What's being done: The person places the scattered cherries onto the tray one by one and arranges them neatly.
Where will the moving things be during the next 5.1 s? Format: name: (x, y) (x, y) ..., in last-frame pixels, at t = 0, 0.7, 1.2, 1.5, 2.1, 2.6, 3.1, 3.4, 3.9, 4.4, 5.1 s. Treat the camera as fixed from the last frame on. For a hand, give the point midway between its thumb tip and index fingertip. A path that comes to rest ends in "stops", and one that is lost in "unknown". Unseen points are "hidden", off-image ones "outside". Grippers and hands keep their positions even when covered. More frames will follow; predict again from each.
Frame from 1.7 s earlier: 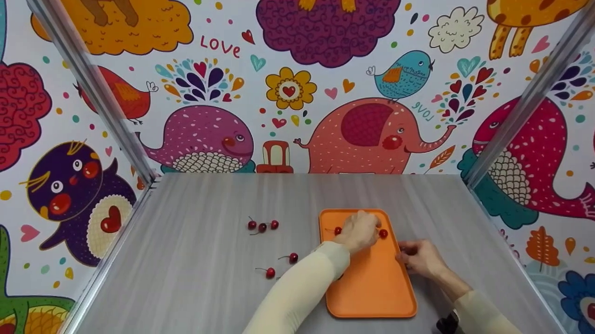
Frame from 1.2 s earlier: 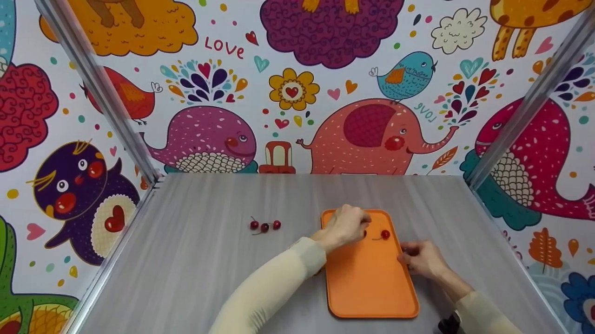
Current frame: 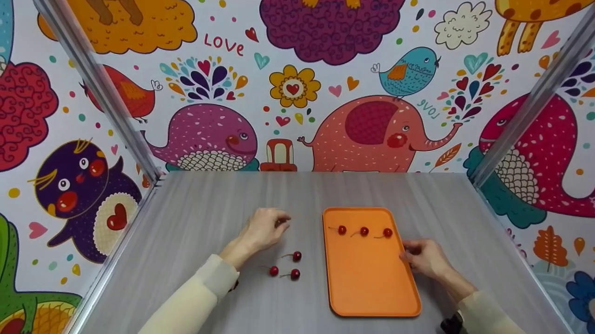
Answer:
red cherry with stem: (274, 271) (274, 271) (275, 266) (275, 266) (276, 263) (288, 248) (307, 241) (319, 238) (334, 235) (357, 239) (379, 245)
left hand: (290, 227) (267, 266) (265, 273) (265, 273) (268, 268) (280, 254) (300, 245) (313, 242) (327, 239) (350, 242) (371, 250)

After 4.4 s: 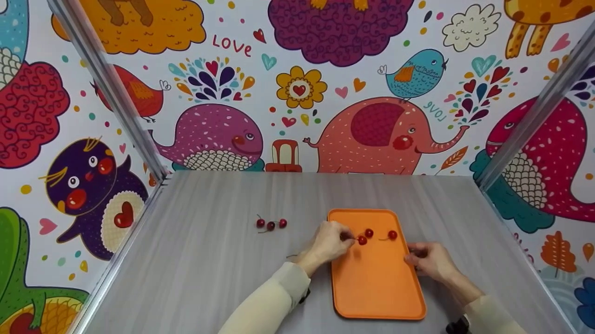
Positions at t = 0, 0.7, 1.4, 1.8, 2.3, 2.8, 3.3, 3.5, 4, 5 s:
red cherry with stem: (362, 240) (383, 247) (394, 253) stops
left hand: (354, 244) (375, 252) (386, 258) (388, 257) (388, 258) (385, 257) (362, 240) (348, 237) (310, 241) (296, 261)

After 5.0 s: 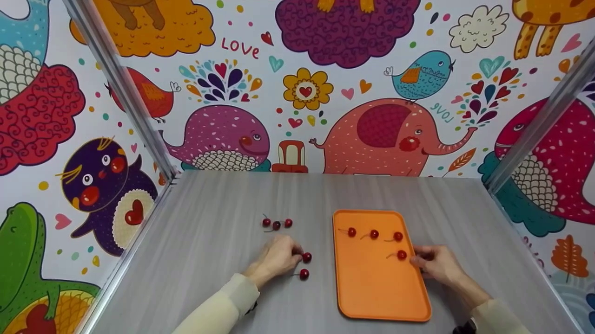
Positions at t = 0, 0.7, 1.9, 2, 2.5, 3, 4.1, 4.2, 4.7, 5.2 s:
red cherry with stem: (304, 274) (304, 274) (309, 272) (309, 271) (313, 261) (330, 253) (368, 244) (371, 244) (377, 249) (379, 254)
left hand: (301, 260) (295, 274) (296, 277) (295, 277) (302, 267) (319, 258) (355, 248) (358, 248) (368, 252) (369, 255)

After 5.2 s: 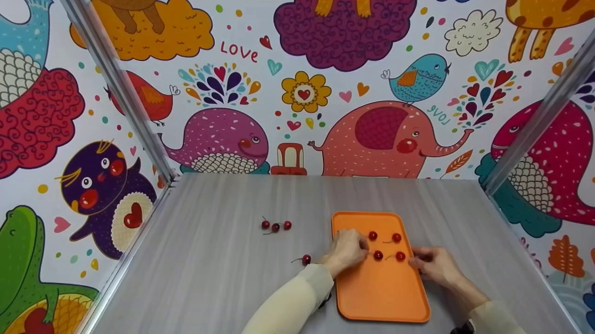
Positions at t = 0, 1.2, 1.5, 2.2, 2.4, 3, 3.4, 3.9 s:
left hand: (367, 256) (365, 254) (358, 250) (328, 244) (318, 244) (298, 256) (300, 263) (303, 263)

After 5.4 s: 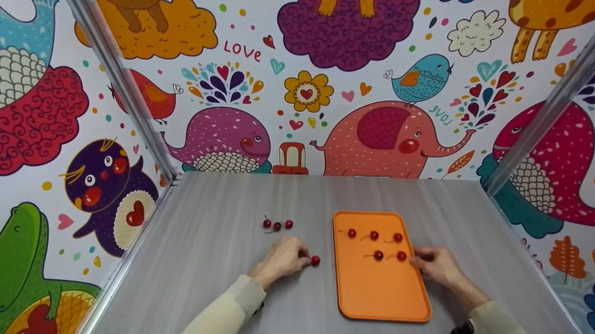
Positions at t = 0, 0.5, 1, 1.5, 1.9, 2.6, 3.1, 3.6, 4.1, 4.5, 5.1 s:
red cherry with stem: (315, 260) (318, 253) (333, 250) (346, 248) (356, 250) stops
left hand: (310, 265) (313, 257) (327, 254) (339, 251) (349, 253) (346, 256) (345, 255) (349, 252) (336, 246) (317, 240) (285, 229)

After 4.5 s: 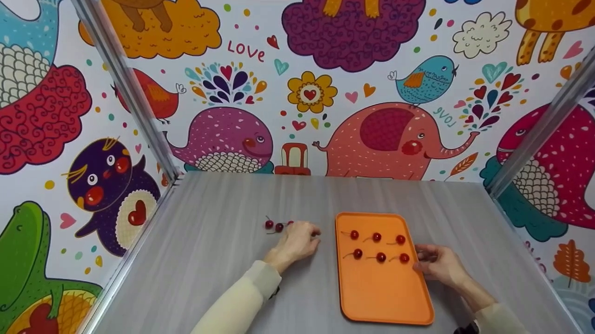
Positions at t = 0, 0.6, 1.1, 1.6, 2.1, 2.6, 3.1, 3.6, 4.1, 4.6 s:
red cherry with stem: (269, 224) (269, 224) (269, 224) (269, 224) (271, 223) (274, 224) (273, 222) (281, 221) (298, 226) (311, 232)
left hand: (319, 241) (287, 230) (264, 224) (263, 225) (266, 228) (270, 231) (268, 230) (276, 229) (293, 233) (306, 239)

